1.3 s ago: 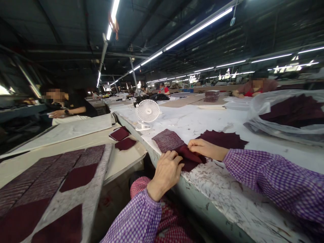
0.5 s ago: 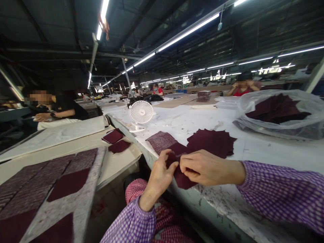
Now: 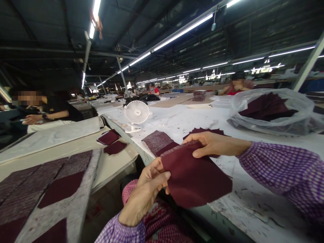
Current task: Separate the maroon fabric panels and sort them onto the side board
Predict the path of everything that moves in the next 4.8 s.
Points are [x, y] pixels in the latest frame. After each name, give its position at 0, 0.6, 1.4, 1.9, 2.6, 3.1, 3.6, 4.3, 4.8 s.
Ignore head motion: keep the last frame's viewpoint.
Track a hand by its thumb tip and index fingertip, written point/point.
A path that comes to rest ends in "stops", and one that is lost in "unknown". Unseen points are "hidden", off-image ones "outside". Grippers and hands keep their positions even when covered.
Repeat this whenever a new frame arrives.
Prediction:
maroon fabric panel: [195, 174] [200, 180] [199, 181] [201, 182] [198, 183] [194, 180] [210, 180] [208, 184] [209, 185]
left hand: [172, 171]/[173, 159] [188, 159]/[192, 158] [185, 159]/[190, 159] [185, 159]/[193, 160] [181, 163]/[185, 163] [178, 160]/[183, 159] [188, 163]/[193, 163] [185, 167]/[186, 170] [181, 168]/[183, 168]
right hand: [193, 158]/[182, 150] [199, 158]/[193, 155] [201, 155]/[200, 157] [202, 158]/[201, 160] [203, 161]/[193, 162] [196, 161]/[190, 151] [206, 152]/[198, 149] [206, 161]/[192, 164] [207, 163]/[188, 166]

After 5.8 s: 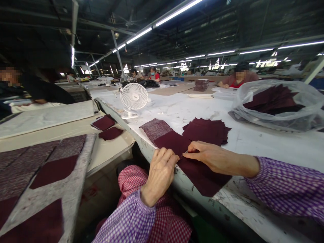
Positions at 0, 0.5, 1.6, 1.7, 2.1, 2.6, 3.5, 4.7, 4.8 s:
maroon fabric panel: [205, 175] [204, 175] [209, 130] [208, 130] stops
maroon fabric panel: [166, 137] [166, 137] [166, 137] [166, 137] [178, 141] [125, 133] [203, 172] [200, 169] [200, 169]
left hand: [175, 160]/[180, 161] [172, 157]/[176, 158] [181, 152]/[180, 151] [179, 150]/[179, 151] [170, 142]/[171, 144] [115, 130]/[113, 128] [191, 152]/[192, 145] [187, 148]/[194, 149] [187, 148]/[193, 150]
right hand: [201, 156]/[182, 157] [202, 157]/[179, 159] [210, 119]/[209, 119] [207, 119]/[208, 116] [192, 119]/[190, 123] [176, 147]/[171, 141] [199, 153]/[187, 141] [199, 147]/[198, 148] [199, 147]/[197, 148]

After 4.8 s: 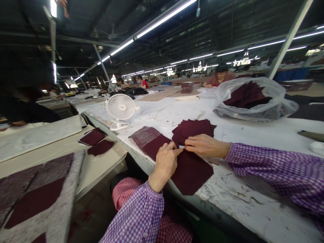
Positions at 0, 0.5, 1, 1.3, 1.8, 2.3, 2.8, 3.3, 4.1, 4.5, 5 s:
maroon fabric panel: [191, 171] [189, 171] [189, 172] [187, 173] [185, 174] [186, 172] [195, 134] [196, 126] stops
maroon fabric panel: [151, 142] [151, 142] [151, 142] [151, 142] [151, 142] [151, 142] [151, 142] [162, 146] [147, 144] [193, 165] [190, 167]
left hand: [178, 151]/[184, 152] [174, 154]/[178, 155] [170, 158]/[174, 159] [167, 159]/[167, 162] [163, 160]/[165, 164] [161, 160]/[162, 156] [168, 157]/[168, 156] [157, 148]/[158, 150] [149, 152]/[150, 153] [185, 174]/[188, 177] [183, 151]/[181, 147]
right hand: [189, 148]/[188, 149] [188, 149]/[182, 153] [192, 152]/[175, 155] [191, 151]/[171, 156] [188, 151]/[169, 158] [181, 156]/[180, 154] [196, 121]/[195, 117] [170, 140]/[172, 143] [166, 131]/[164, 139] [185, 152]/[176, 144] [184, 149]/[177, 145]

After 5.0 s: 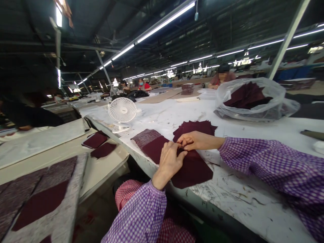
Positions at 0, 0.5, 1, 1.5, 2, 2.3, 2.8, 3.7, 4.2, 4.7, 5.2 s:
maroon fabric panel: [191, 168] [188, 164] [190, 171] [192, 171] [192, 171] [192, 172] [191, 172] [186, 175] [187, 173] [195, 135] [194, 129]
maroon fabric panel: [153, 144] [153, 144] [153, 144] [153, 144] [153, 144] [153, 144] [153, 144] [153, 144] [153, 144] [153, 144] [161, 147]
left hand: [184, 152]/[183, 148] [184, 144]/[181, 142] [180, 151]/[180, 150] [179, 154]/[183, 152] [179, 154]/[183, 152] [180, 153]/[184, 155] [175, 156]/[180, 156] [162, 160]/[164, 163] [166, 159]/[166, 155] [168, 154]/[168, 154] [157, 147]/[159, 149]
right hand: [185, 151]/[178, 147] [185, 143]/[176, 139] [185, 151]/[179, 149] [190, 145]/[188, 147] [189, 146]/[188, 149] [190, 150]/[190, 151] [189, 151]/[184, 155] [186, 154]/[168, 160] [183, 157]/[179, 154] [195, 127]/[194, 125] [168, 143]/[169, 146]

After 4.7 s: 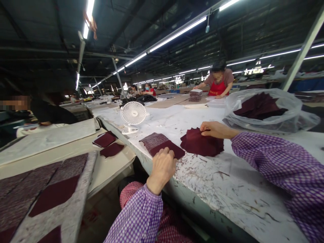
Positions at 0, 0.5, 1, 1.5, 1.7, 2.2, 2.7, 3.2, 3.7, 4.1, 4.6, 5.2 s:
maroon fabric panel: [163, 144] [170, 151] [120, 139] [156, 155] [166, 152] [190, 170] [200, 175] [200, 176] [200, 175] [197, 175] [195, 177] [194, 176]
left hand: [175, 159]/[175, 159] [165, 151]/[167, 153] [116, 148]/[116, 149] [141, 151]/[143, 152] [162, 162]/[166, 163] [175, 147]/[178, 151] [185, 156]/[189, 157] [185, 155]/[189, 159] [187, 156]/[189, 161] [178, 161]/[182, 162] [175, 163]/[175, 165] [167, 161]/[168, 158]
right hand: [203, 134]/[202, 132] [176, 148]/[176, 151] [171, 154]/[167, 149] [166, 141]/[163, 168] [171, 140]/[165, 156] [192, 158]/[192, 156] [197, 149]/[194, 152] [195, 152]/[194, 154] [200, 149]/[192, 151] [198, 157]/[191, 160] [196, 158]/[179, 161] [188, 159]/[179, 156]

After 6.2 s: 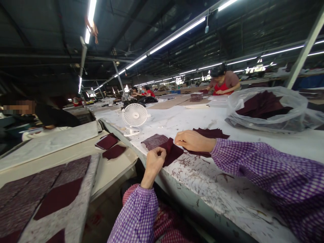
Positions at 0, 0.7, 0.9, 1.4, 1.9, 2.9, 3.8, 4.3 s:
maroon fabric panel: [171, 151] [119, 143] [166, 153] [198, 178] [202, 179] [203, 179] [200, 180] [199, 182]
left hand: [165, 151]/[167, 154] [121, 146]/[122, 147] [162, 154]/[162, 157] [185, 159]/[185, 153] [188, 158]/[192, 158] [190, 157]/[193, 161] [177, 165]/[177, 167] [172, 166]/[175, 171]
right hand: [177, 142]/[179, 147] [170, 153]/[166, 147] [177, 133]/[173, 142] [198, 161]/[186, 148] [199, 151]/[196, 154] [200, 155]/[193, 157] [200, 161]/[182, 163] [193, 162]/[176, 165]

